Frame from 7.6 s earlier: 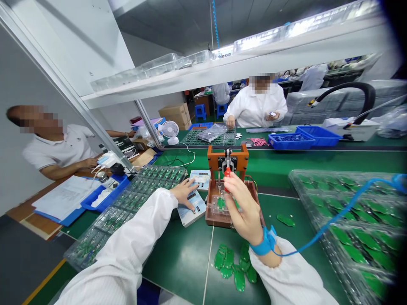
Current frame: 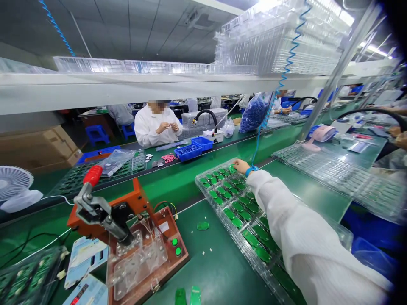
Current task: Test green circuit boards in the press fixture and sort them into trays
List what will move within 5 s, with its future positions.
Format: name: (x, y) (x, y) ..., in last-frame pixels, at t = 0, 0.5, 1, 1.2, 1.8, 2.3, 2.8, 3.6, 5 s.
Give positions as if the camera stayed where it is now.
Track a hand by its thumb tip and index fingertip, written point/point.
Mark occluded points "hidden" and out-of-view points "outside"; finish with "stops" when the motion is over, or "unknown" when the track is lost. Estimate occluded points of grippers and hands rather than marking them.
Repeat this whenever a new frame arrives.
red-handled press lever: (93, 175) (93, 175) (93, 175) (93, 175) (93, 175) (93, 175) (93, 175) (93, 175) (51, 291)
green oval circuit board: hidden hidden outside outside outside (130, 279) (132, 276) (121, 288) (121, 288)
green oval circuit board: outside outside outside outside (197, 304) (158, 256) (157, 255) (154, 260) outside
right hand: (230, 166)/(232, 164) (228, 160)/(231, 158) (243, 286)/(236, 282) outside outside (155, 266)/(149, 257) (155, 265)/(150, 258) (153, 270)/(150, 265) (80, 303)/outside

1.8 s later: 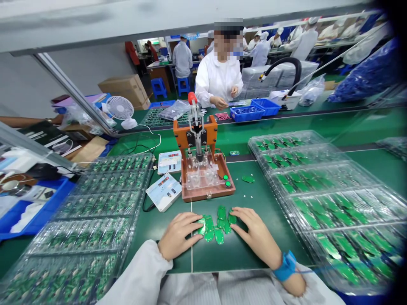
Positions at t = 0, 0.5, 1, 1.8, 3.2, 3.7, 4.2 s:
red-handled press lever: (192, 98) (192, 98) (192, 98) (192, 98) (192, 146) (197, 150) (199, 149)
green oval circuit board: (202, 226) (195, 182) stops
green oval circuit board: (232, 218) (212, 179) (211, 179) (210, 180) (195, 183) hidden hidden
left hand: (202, 236)/(204, 227) (196, 185)/(195, 180) (197, 185)/(196, 181) (196, 203)/(199, 196) (203, 213)/(207, 210) (206, 212)/(208, 212) (173, 193)/(172, 166)
right hand: (233, 224)/(230, 217) (212, 182)/(208, 176) (211, 183)/(208, 177) (210, 184)/(208, 181) (199, 163)/(183, 151) (203, 172)/(194, 160) (204, 172)/(195, 161)

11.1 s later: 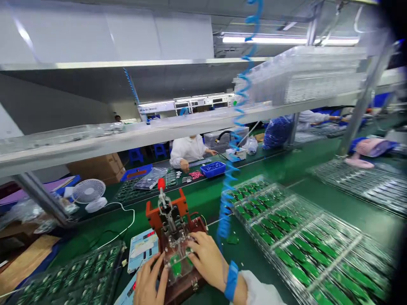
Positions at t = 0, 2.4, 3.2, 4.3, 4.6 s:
green oval circuit board: hidden outside outside (178, 271) (178, 272)
green oval circuit board: hidden outside outside (195, 260) (194, 260)
right hand: (191, 254)/(185, 246) (268, 188)/(281, 202) outside (196, 264)/(190, 256) (195, 264)/(191, 257)

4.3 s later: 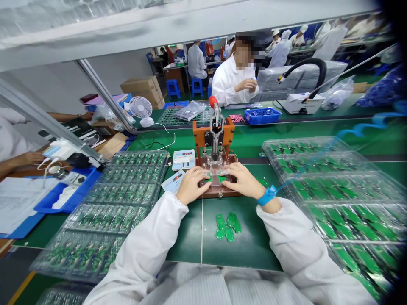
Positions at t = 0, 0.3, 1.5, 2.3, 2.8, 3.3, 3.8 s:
red-handled press lever: (213, 101) (213, 101) (218, 138) (217, 149) stops
left hand: (210, 182)/(210, 179) (208, 183)/(210, 180) (220, 209)/(226, 207) (210, 206)/(215, 202) (188, 188)/(187, 165) (188, 189)/(187, 164) (183, 192)/(181, 166)
right hand: (223, 181)/(220, 175) (224, 180)/(222, 176) (223, 147)/(208, 131) (221, 169)/(215, 157) stops

